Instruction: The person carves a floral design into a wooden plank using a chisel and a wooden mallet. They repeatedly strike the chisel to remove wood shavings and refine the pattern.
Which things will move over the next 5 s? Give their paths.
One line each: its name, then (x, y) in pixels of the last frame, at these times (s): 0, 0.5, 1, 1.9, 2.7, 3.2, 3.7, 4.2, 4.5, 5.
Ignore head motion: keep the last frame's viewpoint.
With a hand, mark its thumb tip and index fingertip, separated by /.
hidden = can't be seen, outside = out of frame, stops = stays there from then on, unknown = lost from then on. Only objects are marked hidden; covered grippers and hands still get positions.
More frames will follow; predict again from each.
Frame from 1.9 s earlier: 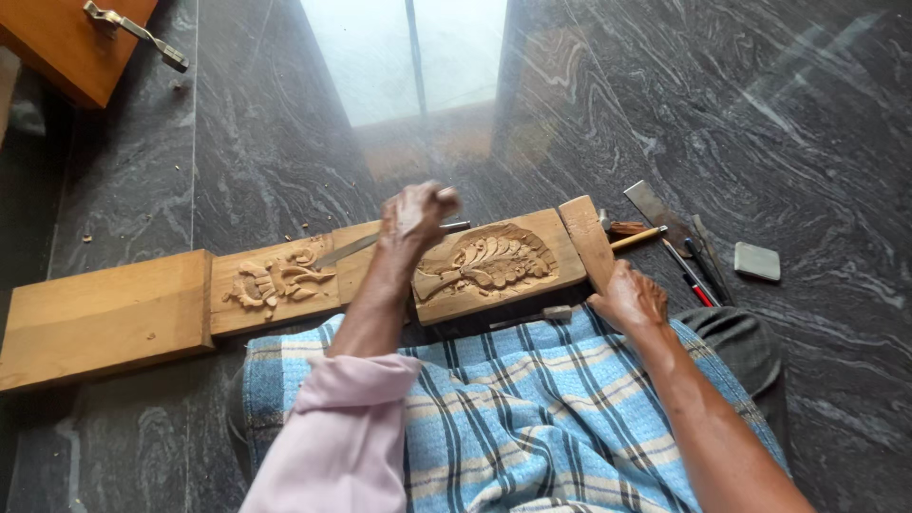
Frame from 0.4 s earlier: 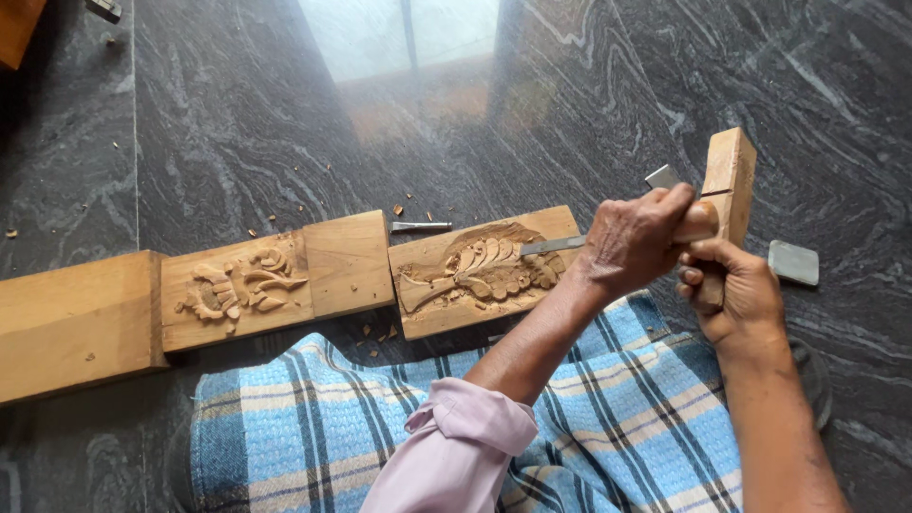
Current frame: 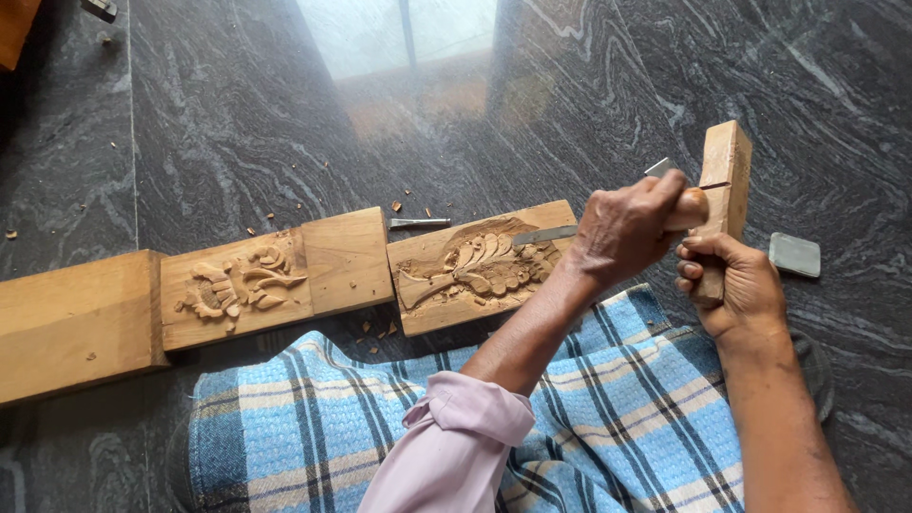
steel chisel with wooden handle: (566, 231) (563, 228) (563, 228) (561, 227) (553, 222) (549, 220) (551, 221) (536, 225) (514, 224) (582, 243)
wooden block mallet: (722, 207) (760, 197) (835, 214) (816, 200) (749, 190) (723, 194) (717, 195) (717, 196) (690, 195) (821, 192)
left hand: (691, 205)/(674, 192) (678, 212)/(669, 188) (686, 221)/(667, 189) (670, 203)/(659, 186) (654, 193)/(649, 177) (656, 199)/(645, 177) (658, 205)/(646, 172) (649, 192)/(624, 177) (616, 156)/(598, 155) (713, 241)/(696, 224)
right hand: (694, 238)/(690, 236) (711, 241)/(717, 244) (730, 265)/(777, 241) (718, 258)/(762, 240) (697, 252)/(745, 224) (687, 252)/(739, 207) (684, 251)/(732, 213) (682, 252)/(754, 198) (667, 255)/(740, 195) (747, 235)/(784, 218)

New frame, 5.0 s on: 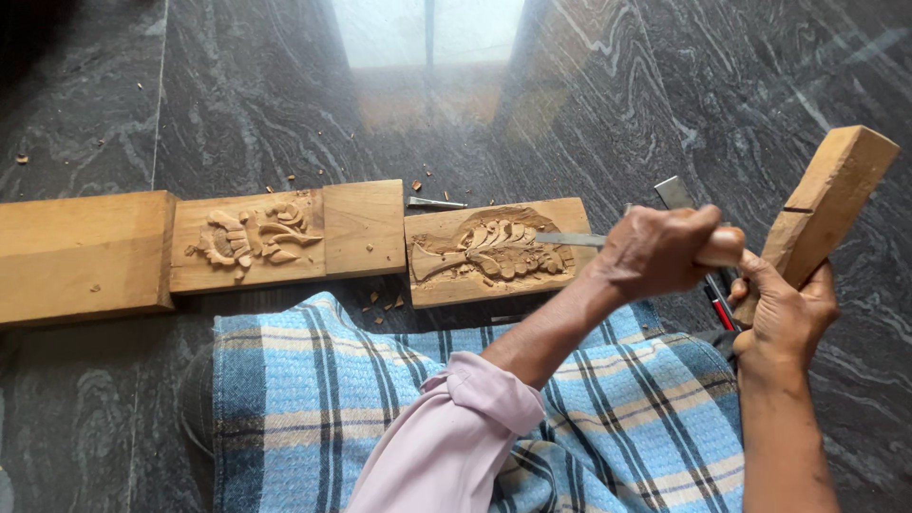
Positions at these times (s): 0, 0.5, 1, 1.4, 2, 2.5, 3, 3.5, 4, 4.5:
steel chisel with wooden handle: (594, 241) (579, 231) (578, 230) (577, 226) (578, 227) (577, 227) (572, 227) (577, 224) (572, 224) (570, 221)
wooden block mallet: (817, 218) (801, 210) (796, 211) (770, 214) (796, 216) (786, 221) (820, 239) (817, 246) (812, 245) (811, 241)
left hand: (716, 251)/(703, 233) (691, 227)/(681, 212) (690, 222)/(679, 208) (694, 227)/(677, 200) (693, 224)/(677, 202) (681, 225)/(675, 206) (674, 227)/(672, 211) (693, 224)/(686, 205) (687, 223)/(675, 201) (684, 212)/(675, 187)
right hand: (746, 250)/(780, 239) (732, 251)/(767, 235) (732, 251)/(767, 235) (710, 276)/(772, 237) (706, 274)/(756, 236) (704, 281)/(750, 241) (717, 292)/(800, 250) (739, 293)/(778, 286) (737, 290)/(781, 278) (737, 283)/(780, 274)

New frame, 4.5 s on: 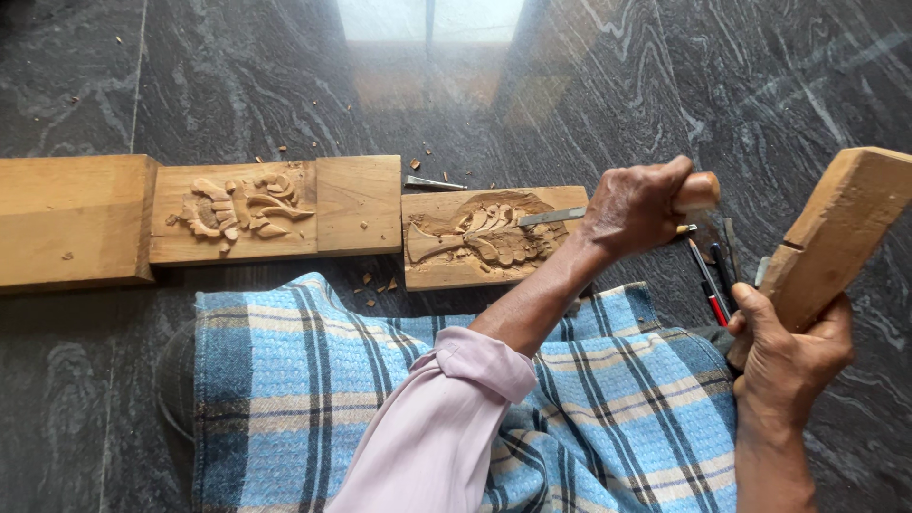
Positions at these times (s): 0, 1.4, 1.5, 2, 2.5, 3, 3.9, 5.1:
wooden block mallet: (819, 247) (747, 236) (770, 227) (772, 229) (779, 231) (783, 231) (774, 237) (761, 233)
left hand: (691, 211)/(685, 185) (677, 226)/(675, 206) (678, 230)/(675, 205) (693, 236)/(674, 207) (705, 236)/(695, 218) (696, 226)/(678, 201) (693, 233)/(674, 203) (667, 231)/(661, 211)
right hand: (741, 286)/(785, 278) (696, 283)/(770, 235) (701, 280)/(783, 233) (697, 280)/(786, 242) (698, 278)/(788, 233) (702, 275)/(771, 237) (692, 284)/(786, 239) (691, 285)/(776, 244)

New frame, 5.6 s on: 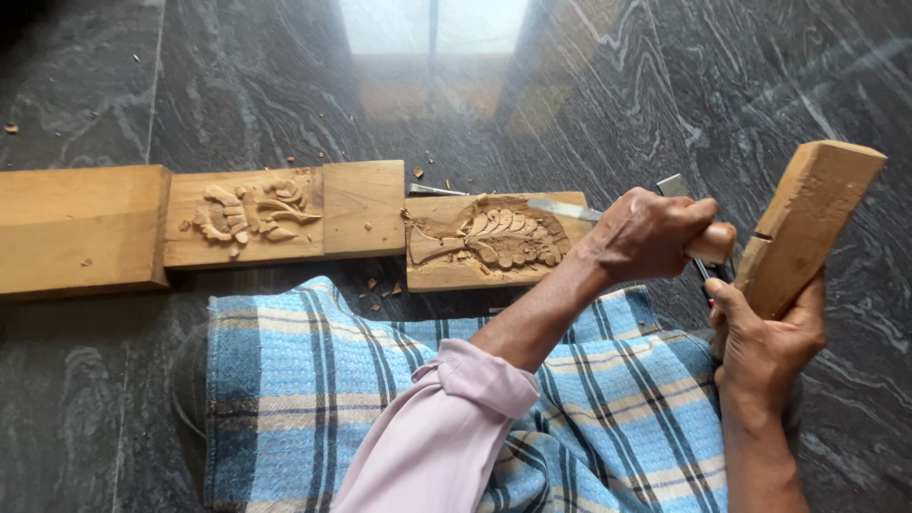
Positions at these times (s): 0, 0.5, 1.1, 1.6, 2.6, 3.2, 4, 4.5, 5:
wooden block mallet: (794, 238) (781, 238) (779, 239) (787, 231) (796, 226) (739, 230) (776, 223) (778, 230) (786, 221)
left hand: (692, 239)/(699, 224) (692, 227)/(688, 212) (696, 220)/(686, 205) (698, 219)/(683, 195) (696, 224)/(680, 195) (699, 238)/(684, 198) (688, 205)/(677, 183) (700, 228)/(687, 196) (691, 204)/(684, 185)
right hand: (711, 280)/(781, 246) (708, 281)/(769, 246) (707, 284)/(770, 246) (702, 286)/(786, 243) (700, 271)/(762, 232) (698, 274)/(743, 247) (705, 272)/(779, 228) (709, 274)/(773, 235) (702, 268)/(769, 221)

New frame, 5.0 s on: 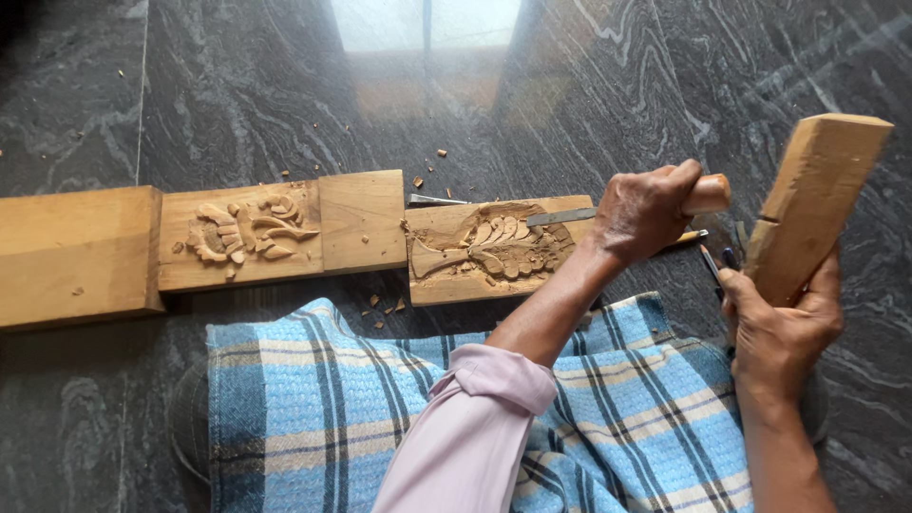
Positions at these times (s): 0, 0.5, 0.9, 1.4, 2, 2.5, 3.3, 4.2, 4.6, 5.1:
wooden block mallet: (802, 219) (762, 209) (805, 203) (748, 203) (819, 203) (753, 210) (801, 195) (818, 209) (795, 212) (844, 232)
left hand: (699, 202)/(690, 183) (685, 189)/(685, 175) (685, 181)/(683, 165) (674, 186)/(672, 167) (706, 208)/(686, 188) (693, 200)/(684, 186) (686, 200)/(681, 183) (699, 223)/(686, 208) (708, 232)/(685, 204) (700, 242)/(709, 225)
right hand: (713, 271)/(783, 219) (719, 268)/(782, 218) (736, 259)/(797, 219) (713, 262)/(784, 207) (745, 251)/(786, 233) (715, 261)/(777, 211) (722, 259)/(784, 216) (747, 257)/(779, 250) (721, 276)/(759, 244) (749, 287)/(804, 282)

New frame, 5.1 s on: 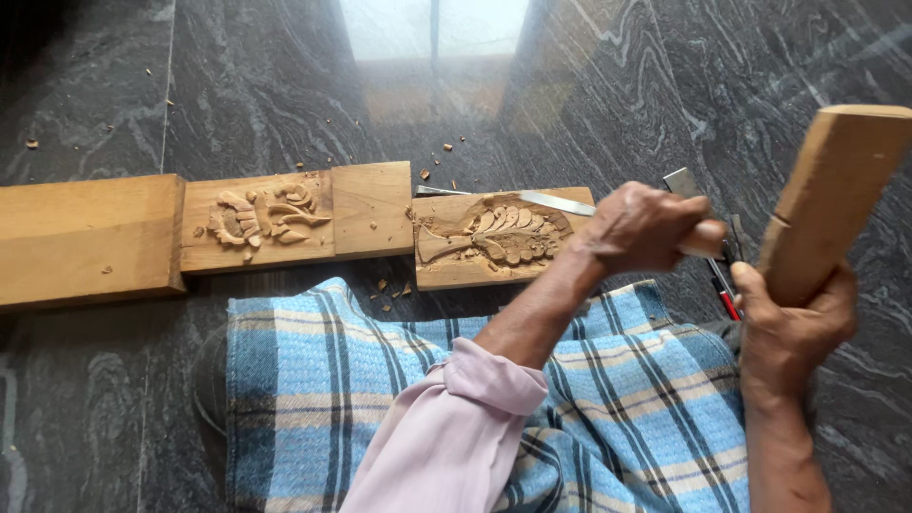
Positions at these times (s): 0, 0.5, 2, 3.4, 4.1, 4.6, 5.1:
steel chisel with wooden handle: (583, 209) (578, 222) (571, 217) stops
wooden block mallet: (824, 214) (787, 214) (786, 210) (748, 217) (746, 220) (772, 216) (784, 215)
left hand: (692, 228)/(700, 212) (678, 231)/(680, 214) (671, 224)/(675, 202) (681, 222)/(678, 200) (672, 225)/(671, 212) (668, 223)/(668, 205) (693, 227)/(668, 195)
right hand: (737, 267)/(788, 262) (720, 268)/(766, 262) (714, 274)/(773, 238) (708, 280)/(776, 237) (705, 277)/(771, 231) (708, 282)/(785, 229) (698, 278)/(755, 234)

